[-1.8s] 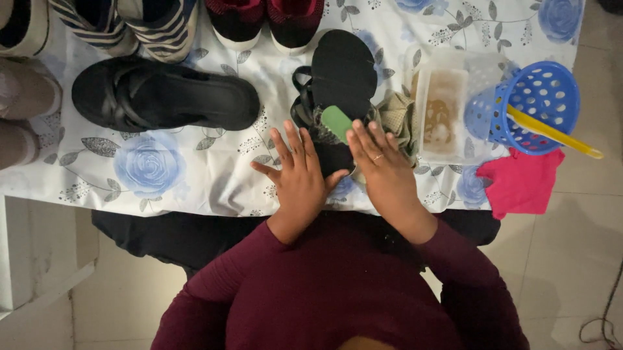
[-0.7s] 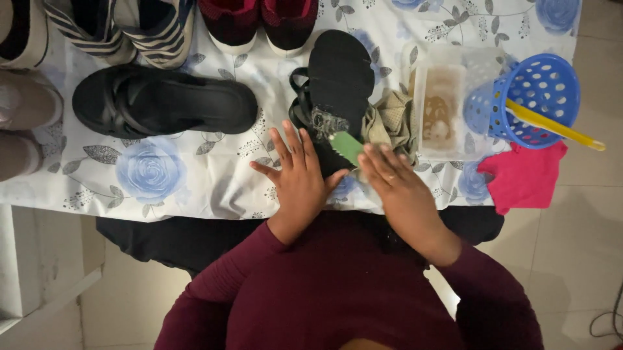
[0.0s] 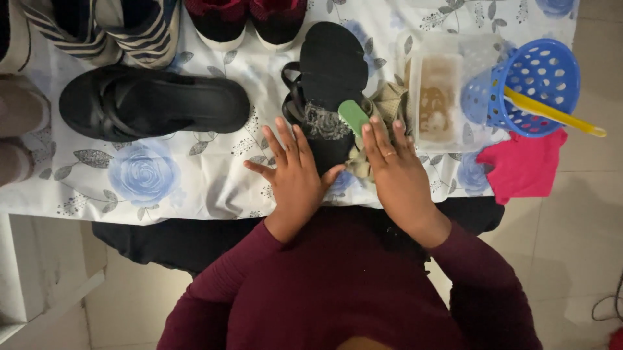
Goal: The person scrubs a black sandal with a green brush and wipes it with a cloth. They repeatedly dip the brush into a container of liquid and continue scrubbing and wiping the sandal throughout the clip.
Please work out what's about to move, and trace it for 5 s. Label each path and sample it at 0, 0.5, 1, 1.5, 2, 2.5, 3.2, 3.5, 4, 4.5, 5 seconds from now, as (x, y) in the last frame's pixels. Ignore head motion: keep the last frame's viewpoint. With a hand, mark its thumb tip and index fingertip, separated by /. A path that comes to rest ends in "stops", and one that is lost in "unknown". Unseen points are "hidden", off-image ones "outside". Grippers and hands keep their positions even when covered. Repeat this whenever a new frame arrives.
green scrub brush: (357, 122) (358, 155) (321, 140) (356, 149) (318, 123) (358, 144) (359, 134) (362, 152) (319, 121) (315, 124) (317, 129)
right hand: (373, 159)/(367, 125) (381, 191)/(364, 162) (339, 169)/(334, 138) (380, 176)/(365, 153) (339, 151)/(326, 124) (381, 174)/(365, 149) (376, 171)/(367, 140) (385, 185)/(371, 156) (345, 148)/(327, 125) (340, 153)/(323, 129) (337, 155)/(326, 128)

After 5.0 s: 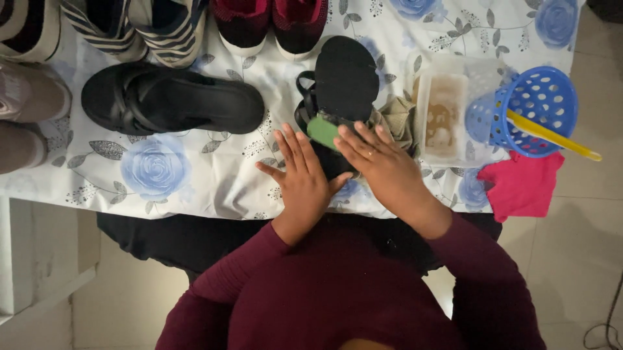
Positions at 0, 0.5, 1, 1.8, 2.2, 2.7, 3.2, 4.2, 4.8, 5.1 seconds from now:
green scrub brush: (328, 135) (337, 142) (333, 147) (327, 136) (333, 121) (327, 142) (342, 142) (367, 143) (369, 135) (374, 153)
right hand: (346, 162)/(337, 135) (360, 167)/(346, 145) (358, 169)/(342, 150) (348, 162)/(334, 141) (350, 160)/(343, 126) (349, 167)/(336, 140) (362, 178)/(355, 142) (382, 172)/(377, 145) (382, 171)/(379, 138) (389, 189)/(385, 158)

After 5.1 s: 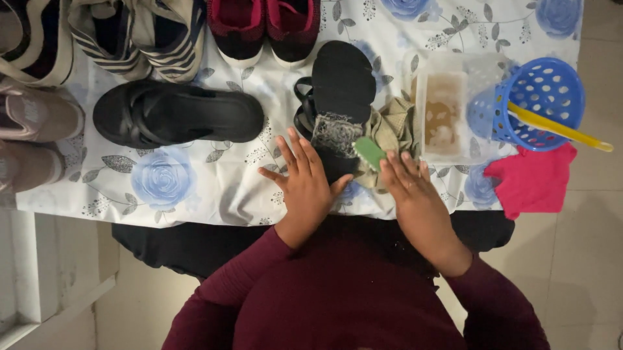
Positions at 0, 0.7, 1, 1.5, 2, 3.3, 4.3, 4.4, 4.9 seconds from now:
green scrub brush: (373, 156) (365, 143) (368, 148) (336, 128) (321, 137) (331, 147) (453, 139) (455, 137) (468, 141)
left hand: (351, 171)/(302, 137) (352, 172)/(302, 138) (353, 171)/(301, 138) (352, 172)/(299, 138) (351, 171)/(297, 141) (355, 175)/(297, 142) (413, 197)/(431, 137) (406, 196)/(427, 139) (414, 168)/(413, 162)
right hand: (390, 191)/(383, 160) (385, 175)/(376, 147) (388, 178)/(379, 153) (368, 153)/(347, 127) (349, 155)/(329, 134) (356, 173)/(342, 141) (476, 152)/(469, 143) (476, 152)/(472, 141) (464, 170)/(469, 144)

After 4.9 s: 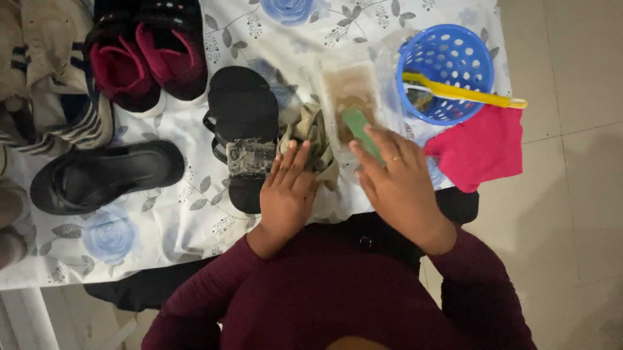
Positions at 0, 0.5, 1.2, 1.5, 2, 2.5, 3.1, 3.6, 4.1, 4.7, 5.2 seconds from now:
beige cloth: (308, 136) (308, 136) (299, 157) (272, 132) (286, 136) (305, 132) (302, 144) (306, 133) (303, 140) (300, 142) (296, 134)
left hand: (319, 175)/(316, 170) (288, 210)/(270, 161) (281, 196)/(218, 162) (282, 196)/(215, 167) (282, 194)/(221, 166) (282, 192)/(223, 166) (280, 192)/(222, 167) (282, 188)/(221, 165) (281, 194)/(223, 166) stops
right hand: (359, 169)/(352, 144) (290, 183)/(294, 186) (301, 165)/(303, 162) (215, 170)/(225, 168) (254, 167)/(254, 150) (244, 138)/(240, 121) (231, 153)/(220, 152) (270, 154)/(251, 143) (241, 150)/(230, 149) (232, 153)/(217, 151) (243, 143)/(220, 147)

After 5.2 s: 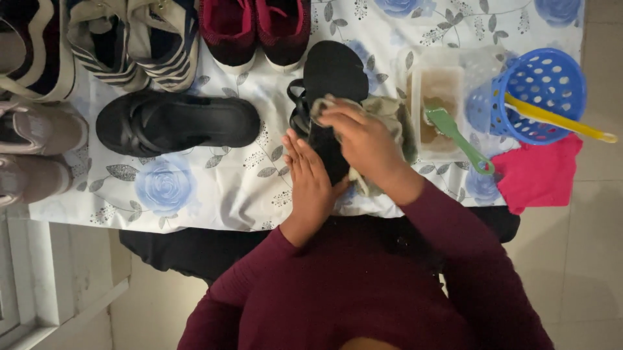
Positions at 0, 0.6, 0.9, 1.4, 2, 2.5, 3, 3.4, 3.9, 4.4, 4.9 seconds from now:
beige cloth: (383, 124) (374, 131) (374, 134) (382, 129) (385, 129) (383, 130) (381, 126) (381, 142) (383, 137) (381, 130) (377, 133)
right hand: (341, 121)/(317, 120) (306, 140)/(302, 143) (321, 151)/(311, 158) (346, 116)/(326, 113) (366, 139)/(348, 129) (355, 137)/(335, 134) (368, 129)/(347, 120) (364, 167)/(346, 169) (359, 153)/(339, 150) (353, 136)/(335, 136) (321, 128)/(307, 129)

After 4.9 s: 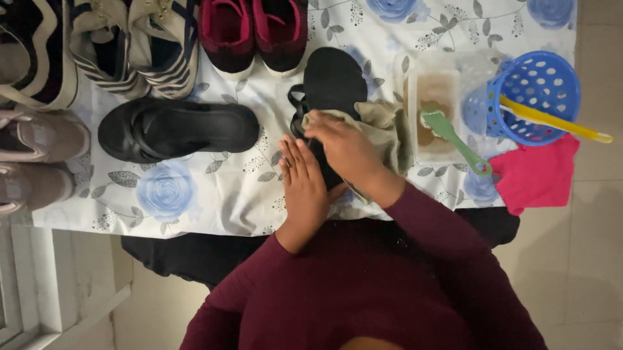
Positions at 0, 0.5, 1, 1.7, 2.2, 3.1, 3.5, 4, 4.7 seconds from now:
beige cloth: (374, 136) (380, 132) (380, 136) (380, 138) (389, 131) (375, 139) (382, 138) (386, 130) (380, 141)
left hand: (349, 189)/(300, 143) (348, 189)/(301, 142) (350, 184)/(299, 141) (349, 186)/(302, 141) (348, 185)/(302, 139) (347, 183)/(303, 142) (346, 182)/(298, 145) (359, 187)/(308, 140) (449, 175)/(424, 122)
right hand: (318, 132)/(304, 133) (356, 146)/(337, 150) (360, 155)/(344, 154) (349, 153)/(336, 152) (353, 123)/(346, 122) (311, 131)/(305, 135) (349, 149)/(338, 148) (376, 154)/(373, 126) (468, 157)/(469, 151)

